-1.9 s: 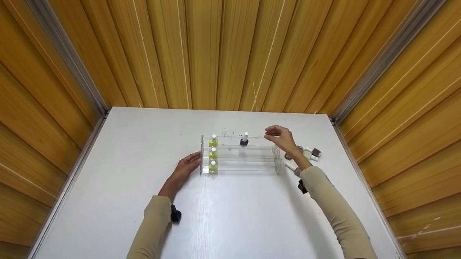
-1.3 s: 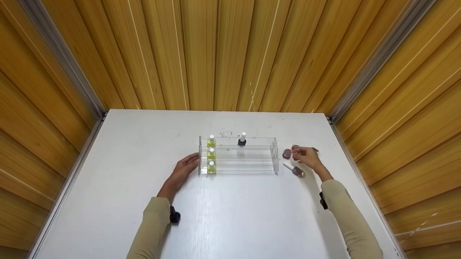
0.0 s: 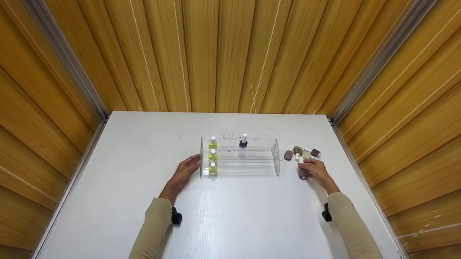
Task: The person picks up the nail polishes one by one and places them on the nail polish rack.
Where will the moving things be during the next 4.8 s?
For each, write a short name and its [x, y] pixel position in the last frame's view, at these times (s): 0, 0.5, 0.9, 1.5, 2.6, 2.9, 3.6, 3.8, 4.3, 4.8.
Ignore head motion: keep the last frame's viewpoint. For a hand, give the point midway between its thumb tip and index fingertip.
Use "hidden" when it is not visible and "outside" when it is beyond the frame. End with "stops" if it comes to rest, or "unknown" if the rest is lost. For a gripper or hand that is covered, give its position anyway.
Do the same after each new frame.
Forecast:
mauve nail polish bottle: [302, 170] [299, 160] [291, 155] [273, 151] [251, 149] [247, 151] [245, 154] stops
right hand: [304, 165] [303, 158] [294, 153] [276, 150] [254, 148] [250, 149] [247, 153] [247, 154] [257, 152] [290, 140]

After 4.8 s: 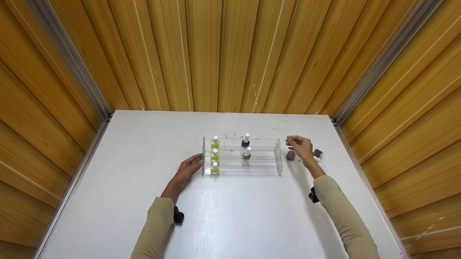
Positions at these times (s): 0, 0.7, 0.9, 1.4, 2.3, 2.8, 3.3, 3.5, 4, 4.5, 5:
purple nail polish bottle: [291, 155] [290, 155] [289, 156] [288, 159] [296, 162] [295, 154] [286, 150] [280, 152] [267, 157] [260, 160] [252, 164]
right hand: [292, 140] [296, 148] [294, 150] [295, 156] [302, 156] [302, 149] [291, 147] [286, 149] [273, 155] [264, 159] [256, 163]

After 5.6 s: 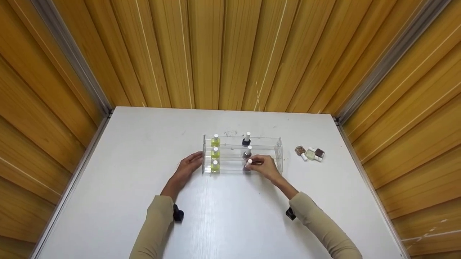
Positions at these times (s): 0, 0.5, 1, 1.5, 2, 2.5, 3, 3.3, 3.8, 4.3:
glittery brown nail polish bottle: [300, 151] [300, 151] [300, 151] [300, 151] [301, 150] [298, 150] [297, 157] [296, 159] [295, 159] [293, 151]
right hand: [252, 166] [257, 164] [299, 151] [312, 157] [303, 156] [301, 145] [300, 153] [300, 154] [301, 153] [300, 146]

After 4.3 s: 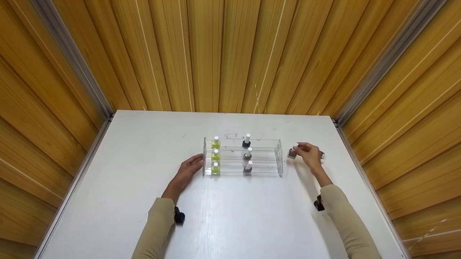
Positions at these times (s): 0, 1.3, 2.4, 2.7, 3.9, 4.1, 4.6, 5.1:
glittery brown nail polish bottle: [293, 153] [272, 142] stops
pale green nail polish bottle: [311, 159] [311, 159] [311, 159] [311, 159] [312, 161] [313, 163] [315, 168] [311, 163]
right hand: [300, 148] [278, 139] [287, 139] [308, 140] [325, 165] [324, 166] [324, 165] [319, 157]

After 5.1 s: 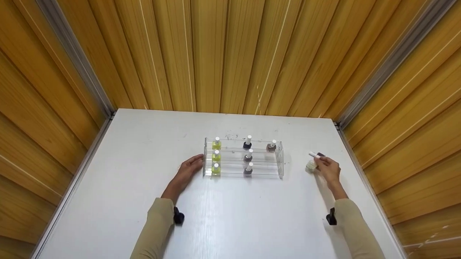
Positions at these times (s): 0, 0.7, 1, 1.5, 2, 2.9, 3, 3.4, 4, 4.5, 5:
pale green nail polish bottle: [312, 165] [296, 155] [288, 157] [277, 156] [273, 158] stops
dark maroon square nail polish bottle: [320, 155] [320, 155] [320, 155] [320, 155] [320, 155] [320, 155] [320, 155] [320, 155] [318, 157] [315, 162] [316, 168]
right hand: [320, 160] [304, 152] [294, 153] [284, 152] [279, 156] [295, 152] [300, 151] [323, 146] [322, 152] [318, 161] [320, 166]

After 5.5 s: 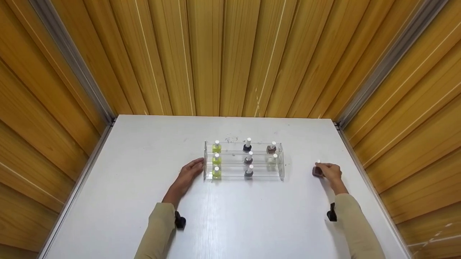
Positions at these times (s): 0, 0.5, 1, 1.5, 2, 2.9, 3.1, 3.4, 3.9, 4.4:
dark maroon square nail polish bottle: [317, 170] [314, 171] [309, 168] [305, 164] [300, 161] [285, 167] [281, 169] [277, 171] [274, 172] [272, 173]
right hand: [322, 167] [319, 166] [315, 164] [312, 161] [307, 157] [292, 164] [288, 166] [282, 169] [279, 172] [276, 173]

